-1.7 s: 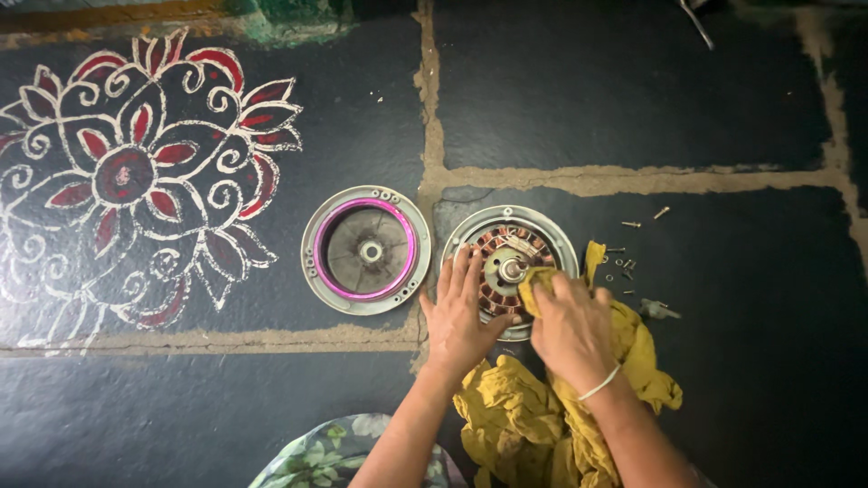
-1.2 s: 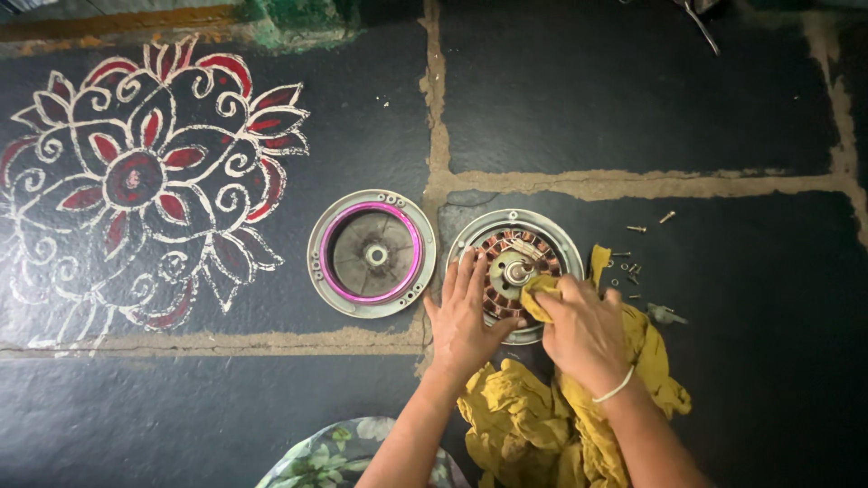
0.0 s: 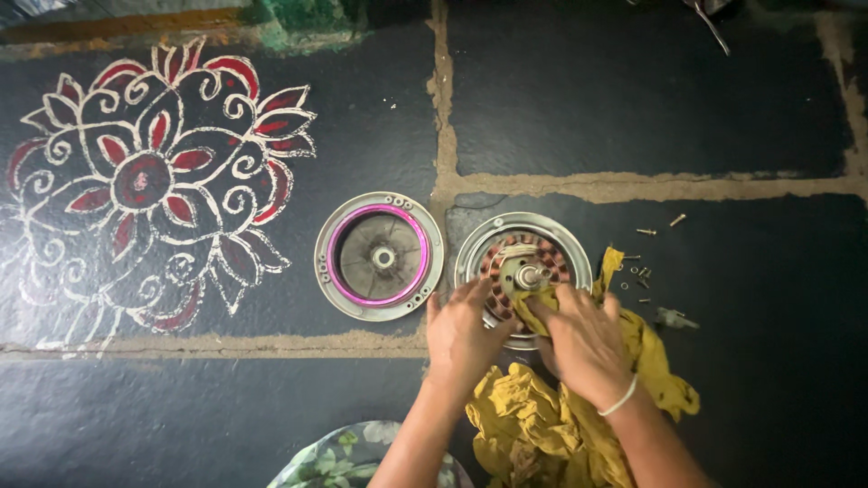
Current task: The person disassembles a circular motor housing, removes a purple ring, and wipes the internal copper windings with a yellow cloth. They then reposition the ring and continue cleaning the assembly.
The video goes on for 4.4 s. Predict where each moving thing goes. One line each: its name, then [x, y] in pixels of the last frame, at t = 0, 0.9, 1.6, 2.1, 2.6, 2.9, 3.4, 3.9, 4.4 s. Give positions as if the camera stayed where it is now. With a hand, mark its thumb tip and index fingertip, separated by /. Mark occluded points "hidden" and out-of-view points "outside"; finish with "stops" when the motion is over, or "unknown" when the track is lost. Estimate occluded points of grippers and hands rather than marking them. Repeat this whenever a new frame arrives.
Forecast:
left hand: [509, 329]/[484, 279] [517, 332]/[489, 259] [511, 330]/[494, 262] [501, 328]/[491, 262] [503, 330]/[495, 262] [506, 331]/[492, 263] [526, 332]/[491, 261] [532, 330]/[495, 265] [533, 323]/[494, 266]
right hand: [540, 339]/[527, 296] [550, 323]/[553, 285] [532, 343]/[525, 300] [529, 344]/[514, 298] [516, 347]/[521, 295] [521, 337]/[523, 300] [618, 321]/[595, 309] [569, 330]/[574, 322] [556, 339]/[557, 333]

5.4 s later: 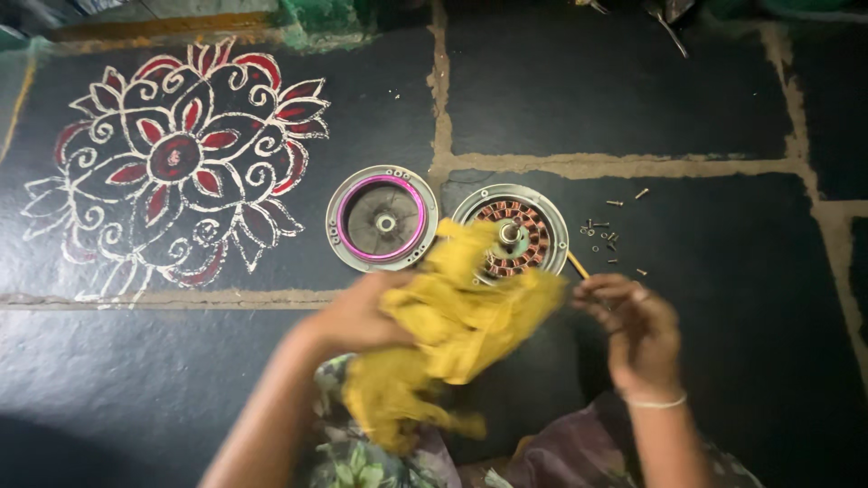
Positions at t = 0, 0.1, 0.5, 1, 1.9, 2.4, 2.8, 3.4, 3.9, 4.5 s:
yellow cloth: [441, 325] [338, 327] [188, 324] [196, 317] stops
purple ring: [381, 218] [381, 218] [381, 218] [381, 218] [379, 225] [482, 220] [539, 219] [518, 227] [509, 230] [504, 232]
left hand: [415, 341]/[422, 278] [312, 334]/[332, 288] [229, 313]/[201, 262] [408, 256]/[398, 229] [411, 253]/[406, 244] [486, 299]/[497, 271] [501, 275]/[494, 212] [466, 231]/[467, 225] [465, 232]/[462, 228] [465, 247]/[455, 223]
right hand: [642, 292]/[605, 295] [676, 270]/[648, 277] [647, 251]/[631, 258] [577, 255]/[568, 255] [561, 260]/[551, 259] [586, 231]/[550, 226] [611, 198]/[587, 182] [582, 219]/[570, 204] [550, 240]/[557, 210] [546, 244]/[553, 215]

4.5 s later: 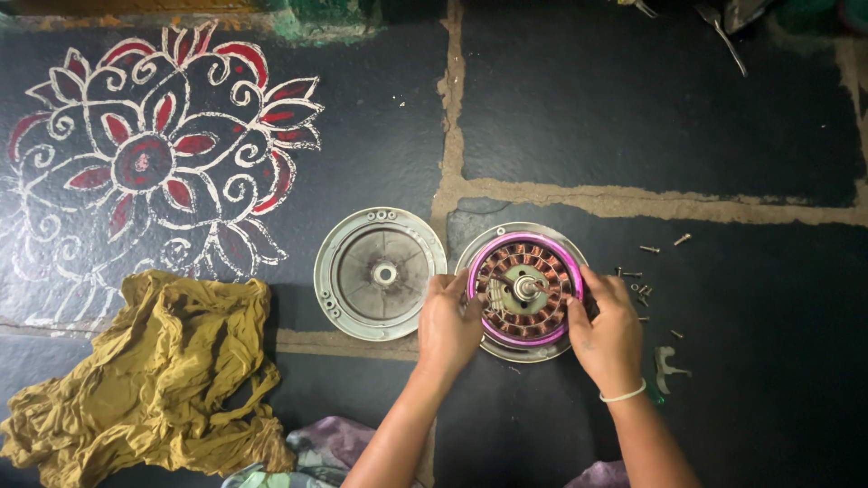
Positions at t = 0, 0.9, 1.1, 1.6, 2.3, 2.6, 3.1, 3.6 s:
left hand: [478, 300]/[466, 269] [475, 299]/[467, 269] [473, 300]/[459, 265] [466, 305]/[448, 261] [470, 307]/[454, 266] [478, 307]/[468, 270] [491, 339]/[463, 266] [494, 338]/[463, 266]
right hand: [572, 302]/[583, 269] [572, 296]/[584, 285] [596, 289]/[602, 273] [583, 290]/[594, 267] [586, 295]/[597, 270] [598, 298]/[588, 287] [564, 325]/[553, 311] [563, 324]/[560, 314]

